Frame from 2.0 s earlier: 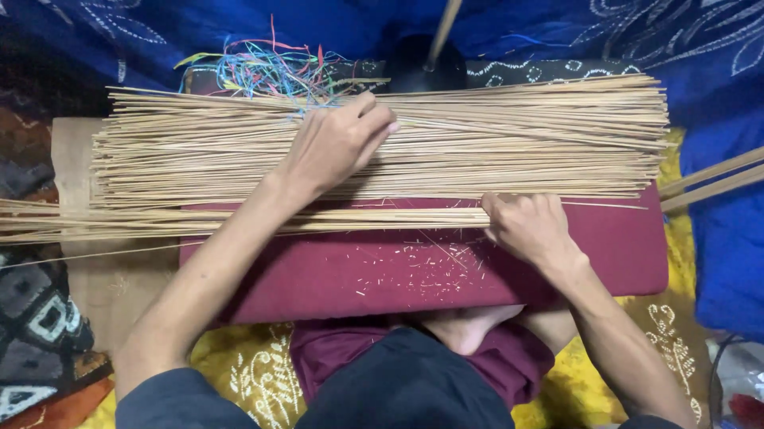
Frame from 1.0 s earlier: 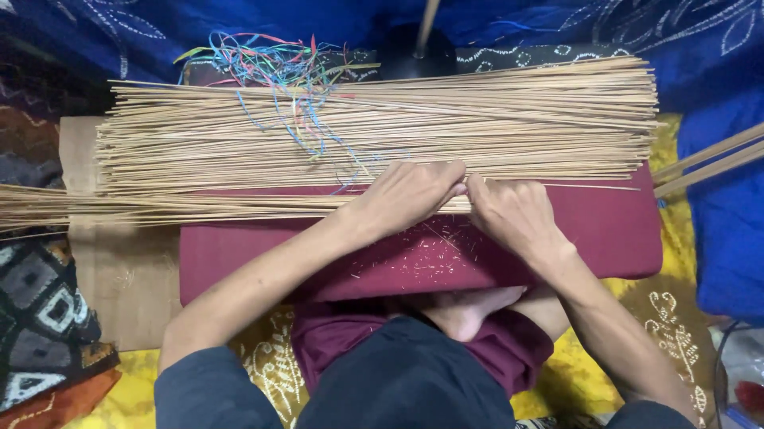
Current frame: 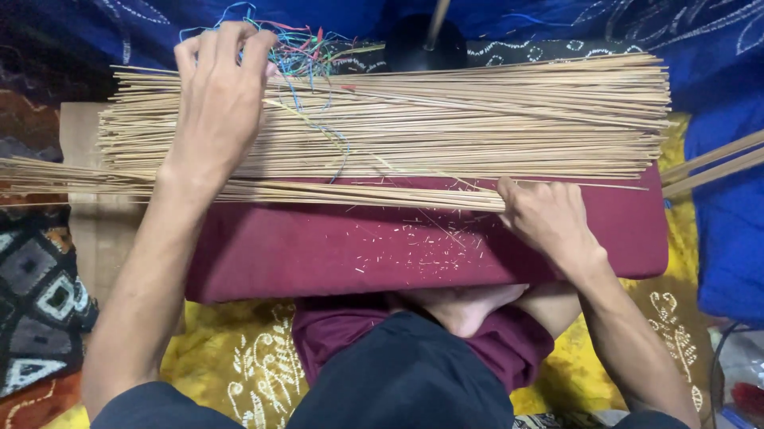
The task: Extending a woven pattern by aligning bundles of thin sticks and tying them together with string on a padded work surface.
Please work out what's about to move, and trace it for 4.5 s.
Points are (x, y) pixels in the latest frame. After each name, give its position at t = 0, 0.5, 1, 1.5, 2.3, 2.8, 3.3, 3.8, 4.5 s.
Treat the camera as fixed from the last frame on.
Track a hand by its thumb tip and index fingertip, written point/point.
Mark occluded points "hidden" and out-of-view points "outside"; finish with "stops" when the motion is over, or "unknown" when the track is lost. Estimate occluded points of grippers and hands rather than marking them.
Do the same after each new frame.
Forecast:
small bundle of thin sticks: (275, 192) (273, 194) (276, 195) (275, 196) (272, 195) (276, 206) (284, 215) (287, 209) (288, 205)
yellow string: (352, 145) (360, 200) (386, 233) (396, 234) (434, 233) (445, 238) (516, 252) (495, 262) (490, 249)
left hand: (269, 65)/(274, 36) (329, 335)/(320, 304) (425, 182)/(405, 202) (503, 196)/(482, 204) (473, 218)/(458, 203) (465, 217)/(460, 205) (484, 223)/(459, 211) (491, 233)/(452, 213) (488, 221)/(451, 208)
right hand: (506, 206)/(517, 188) (516, 205)/(509, 185) (518, 207)/(510, 189) (522, 203)/(521, 191) (521, 206)/(517, 194) (504, 232)/(510, 199) (514, 204)/(504, 179) (485, 197)/(471, 186) (574, 219)/(540, 203)

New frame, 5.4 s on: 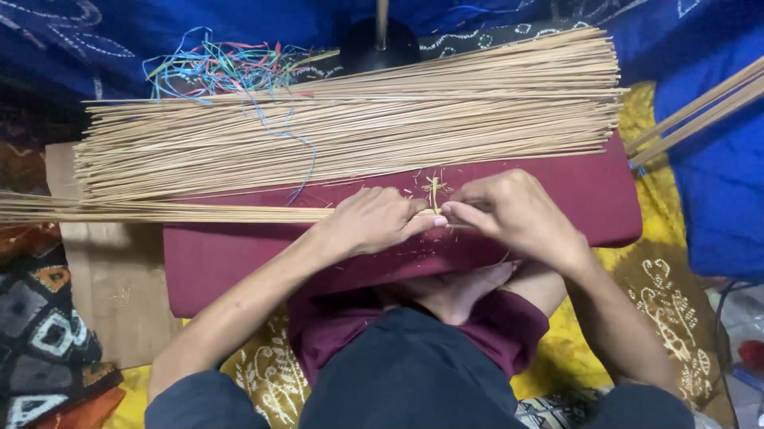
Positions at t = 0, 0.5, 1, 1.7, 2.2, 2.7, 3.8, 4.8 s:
yellow string: (434, 200) (435, 195) (437, 198) (446, 202) (439, 222) (436, 222) (440, 208) (434, 201)
left hand: (435, 220)/(409, 228) (438, 206)/(410, 229) (437, 207)/(422, 217) (443, 188)/(422, 208) (431, 179)/(414, 203) (422, 178)/(398, 209) (426, 169)/(398, 204) (429, 176)/(404, 209)
right hand: (458, 210)/(455, 214) (455, 219)/(453, 205) (464, 215)/(450, 198) (454, 210)/(465, 210) (434, 264)/(423, 270) (450, 281)/(439, 300) (447, 250)/(434, 263) (447, 239)/(429, 225)

